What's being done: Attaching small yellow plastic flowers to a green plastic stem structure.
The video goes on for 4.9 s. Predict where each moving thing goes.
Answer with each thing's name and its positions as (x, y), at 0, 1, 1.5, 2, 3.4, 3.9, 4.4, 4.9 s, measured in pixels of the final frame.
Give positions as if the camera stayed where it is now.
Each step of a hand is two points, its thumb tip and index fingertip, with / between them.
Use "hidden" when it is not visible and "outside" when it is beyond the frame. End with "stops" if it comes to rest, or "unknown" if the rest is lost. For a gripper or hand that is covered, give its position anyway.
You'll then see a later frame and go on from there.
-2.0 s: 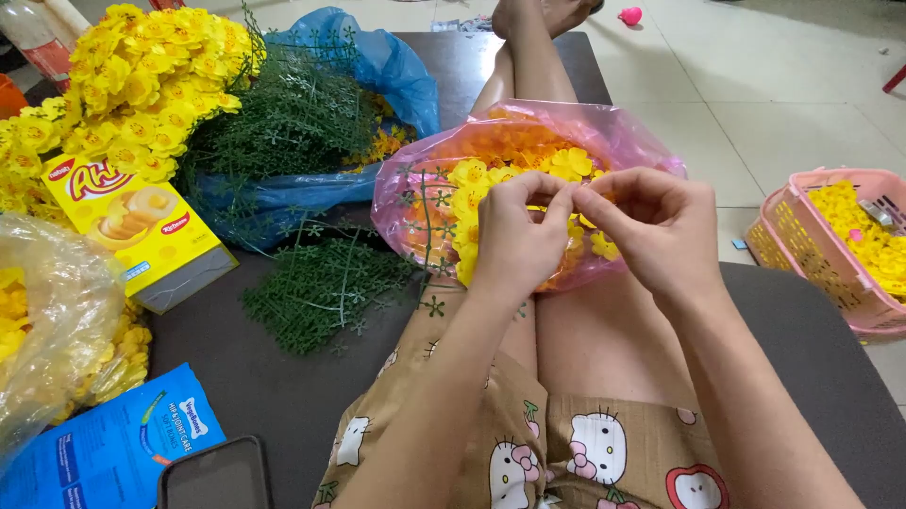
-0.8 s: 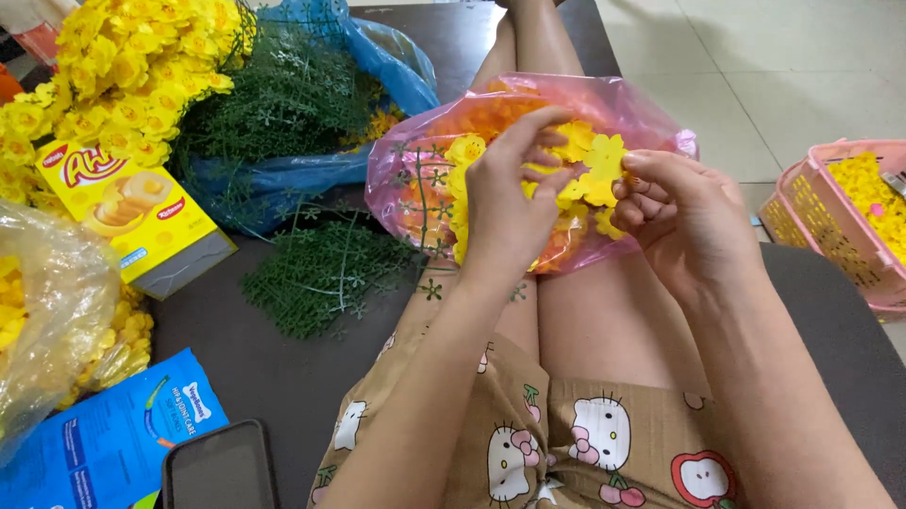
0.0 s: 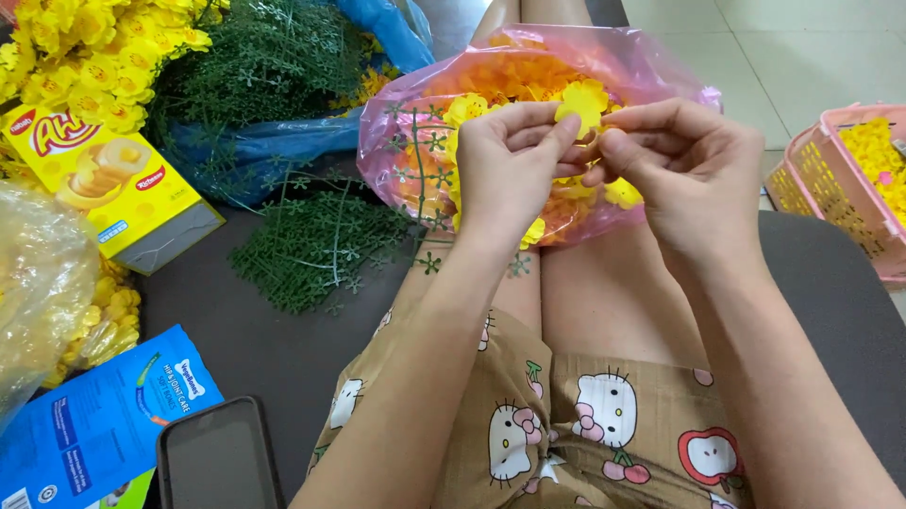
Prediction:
small yellow flower with orange center: (580, 107) (587, 129) (601, 136) (609, 137) (680, 117) (678, 116) (672, 126) (662, 127)
yellow petal layer: hidden hidden hidden hidden hidden (623, 106) (621, 124) (614, 124)
left hand: (581, 120)/(568, 110) (590, 122)/(581, 116) (592, 130)/(598, 126) (590, 135)/(604, 131) (580, 79)/(592, 92) (600, 139)/(619, 112) (621, 109)/(600, 115) (609, 112)/(596, 117)
right hand: (598, 138)/(603, 120) (605, 135)/(614, 130) (608, 142)/(616, 140) (595, 143)/(630, 109) (672, 111)/(666, 110) (626, 132)/(674, 99) (623, 141)/(667, 99) (614, 142)/(656, 98)

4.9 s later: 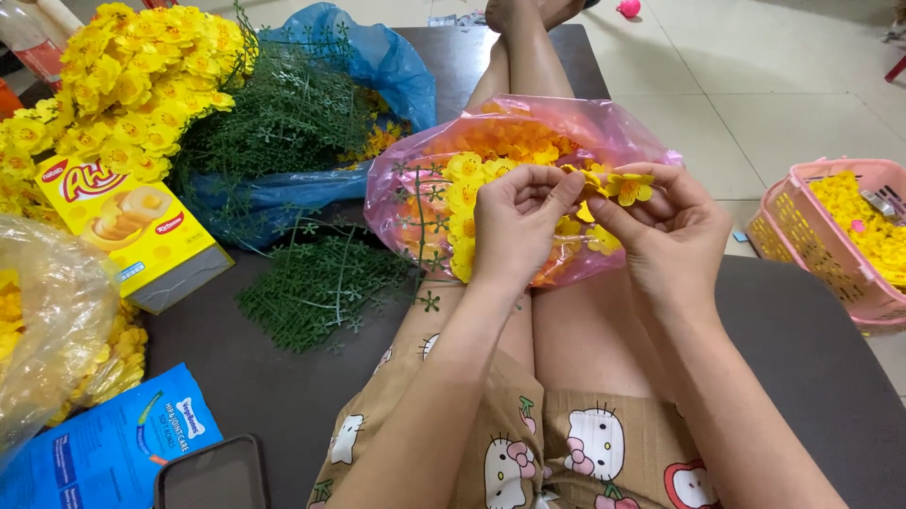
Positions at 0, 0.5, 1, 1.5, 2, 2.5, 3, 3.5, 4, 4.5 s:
small yellow flower with orange center: (630, 187) (639, 192) (628, 182) (572, 188) (583, 190) (594, 193) (651, 185) (652, 187) (646, 190) (637, 203)
yellow petal layer: (589, 184) (593, 198) (541, 186) (547, 184) (576, 190) (590, 194) (651, 185) (652, 187) (646, 190) (637, 203)
left hand: (584, 174)/(574, 177) (574, 218)/(576, 216) (549, 180)/(548, 174) (535, 178)/(531, 163) (564, 180)/(571, 166) (575, 186)/(590, 172) (572, 222)/(567, 207) (587, 230)/(581, 211) (595, 239)/(578, 221) (603, 254)/(584, 226)
right hand: (590, 199)/(623, 163) (611, 188)/(629, 187) (614, 174)/(622, 163) (568, 198)/(585, 177) (561, 207)/(579, 191) (572, 195)/(613, 166) (644, 183)/(653, 176) (642, 182)/(651, 179) (633, 183)/(639, 184) (607, 206)/(641, 178)

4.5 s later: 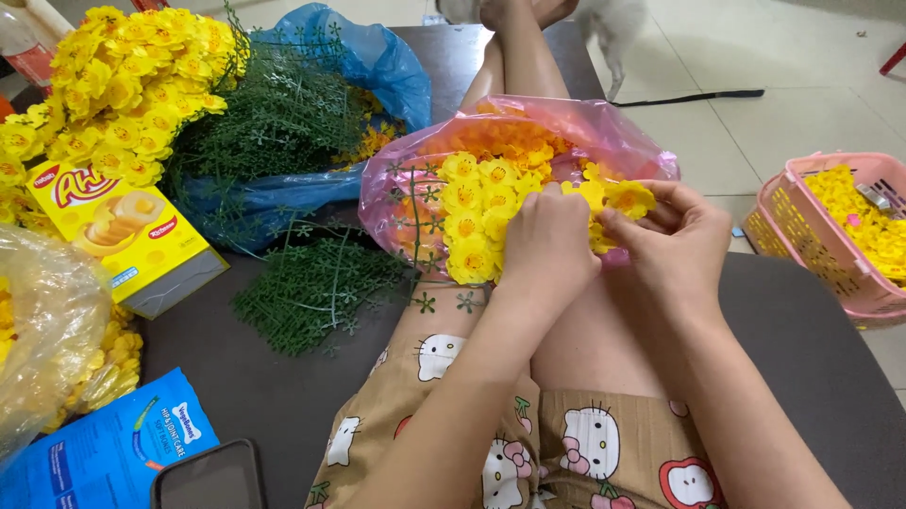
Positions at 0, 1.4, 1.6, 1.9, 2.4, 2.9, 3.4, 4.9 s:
small yellow flower with orange center: (628, 201) (608, 172) (577, 183) (547, 213) (546, 218) (554, 223) (561, 216) (546, 228)
yellow petal layer: (628, 201) (609, 171) (577, 183) hidden hidden hidden hidden hidden
yellow petal layer: (585, 198) (543, 193) (532, 190) (544, 193) (547, 210) (555, 222) (562, 216) (547, 227)
left hand: (596, 252)/(577, 225) (534, 175)/(522, 173) (524, 173)/(518, 176) (538, 182)/(534, 186) (550, 201)/(544, 202) (545, 209)/(539, 218) (549, 213)/(549, 213) (436, 249)/(435, 251)
right hand: (598, 205)/(632, 176) (587, 176)/(602, 161) (563, 199)/(567, 175) (542, 226)/(558, 208) (540, 229)/(554, 217) (536, 237)/(553, 236) (553, 222)/(576, 219) (557, 216)/(558, 213)

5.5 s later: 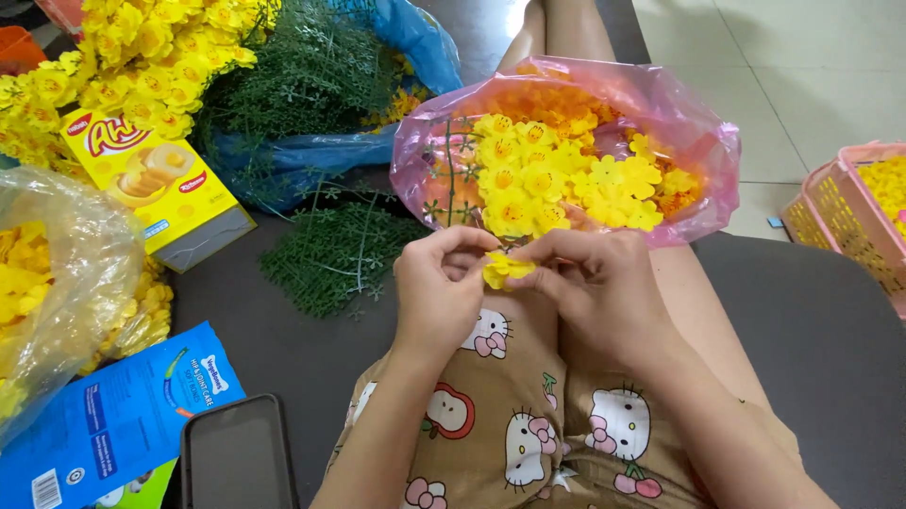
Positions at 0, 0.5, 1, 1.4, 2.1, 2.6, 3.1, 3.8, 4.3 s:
orange plastic flower center: hidden hidden hidden hidden hidden hidden (659, 149) (671, 156) (680, 161)
left hand: (487, 264)/(498, 242) (494, 252)/(502, 235) (502, 254)/(509, 238) (501, 248)/(503, 236) (498, 251)/(502, 241) (475, 179)/(480, 194) (620, 171)/(607, 154) (618, 157)/(610, 146) (612, 152)/(604, 149)
right hand: (509, 279)/(514, 264) (516, 266)/(524, 259) (515, 265)/(520, 254) (512, 260)/(517, 254) (512, 241)/(527, 200) (599, 145)/(593, 140) (661, 151)/(659, 126) (657, 160)/(659, 143) (637, 171)/(681, 139)

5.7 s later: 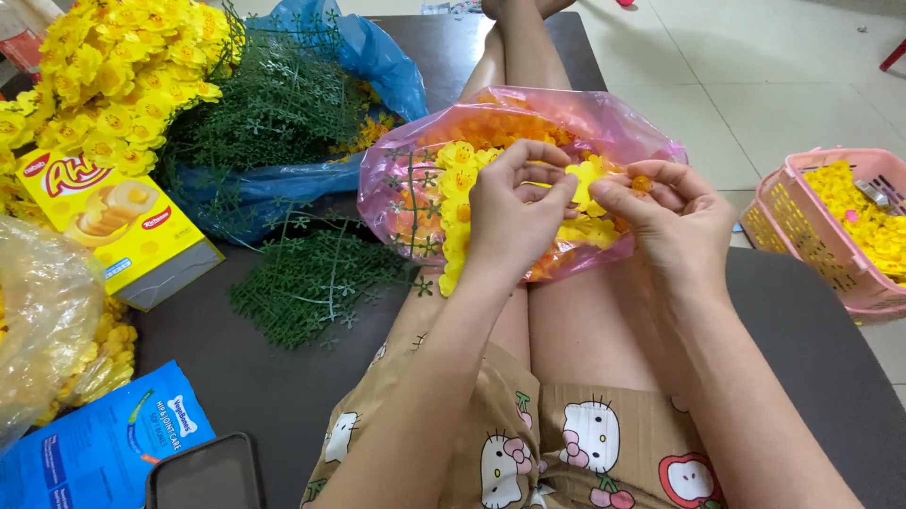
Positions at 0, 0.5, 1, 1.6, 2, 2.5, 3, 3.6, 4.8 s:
small yellow five-petal piece: (586, 184) (587, 176) (589, 178) (585, 188) (587, 186) (590, 187) (588, 182) (573, 183) (587, 207)
left hand: (571, 178)/(569, 161) (580, 167)/(558, 162) (584, 169)/(567, 164) (584, 178)/(563, 164) (592, 181)/(569, 175) (589, 176)/(567, 175) (554, 186)/(553, 153) (574, 189)/(567, 182) (585, 200)/(590, 182)
right hand: (593, 182)/(638, 168) (600, 179)/(615, 163) (603, 183)/(614, 165) (585, 188)/(629, 155) (587, 185)/(628, 165) (599, 183)/(628, 162) (608, 188)/(632, 165) (606, 188)/(627, 160) (607, 199)/(618, 166)

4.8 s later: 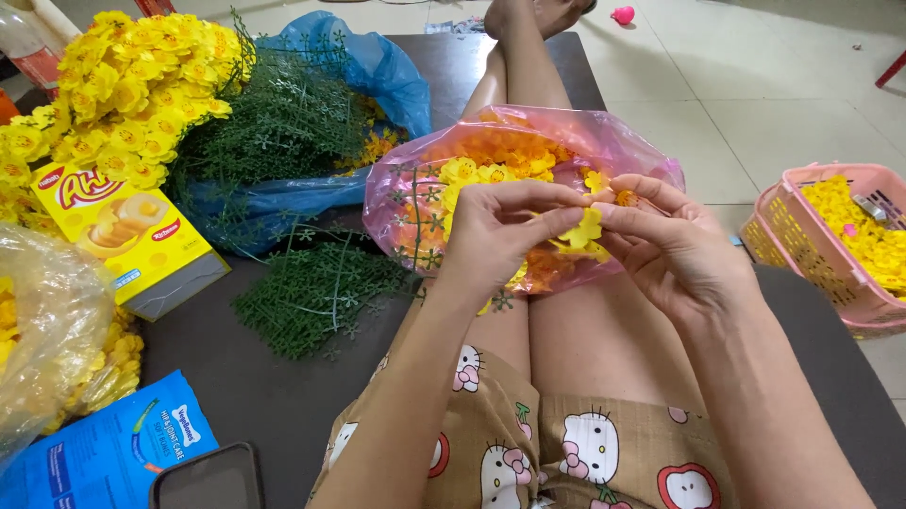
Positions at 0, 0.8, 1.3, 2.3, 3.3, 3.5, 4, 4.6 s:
orange plastic flower center: (624, 199) (634, 204) (573, 199) hidden (659, 194) (650, 184) (613, 185) (605, 192)
small yellow five-petal piece: (585, 222) (550, 194) (538, 197) (561, 220) (659, 195) (650, 187) (613, 186) (605, 195)
yellow petal layer: hidden hidden hidden hidden (597, 179) (590, 187) (582, 224) (574, 232)
left hand: (582, 215)/(587, 198) (542, 186)/(536, 176) (532, 190)/(531, 188) (550, 213)/(558, 214) (599, 170)/(588, 170) (583, 176)/(571, 169) (581, 192)/(579, 226) (574, 207)/(570, 230)
right hand: (604, 214)/(614, 182) (599, 200)/(631, 188) (558, 209)/(577, 198) (550, 227)/(569, 227) (639, 203)/(656, 189) (635, 198)/(652, 182) (618, 199)/(625, 183) (596, 213)/(611, 189)

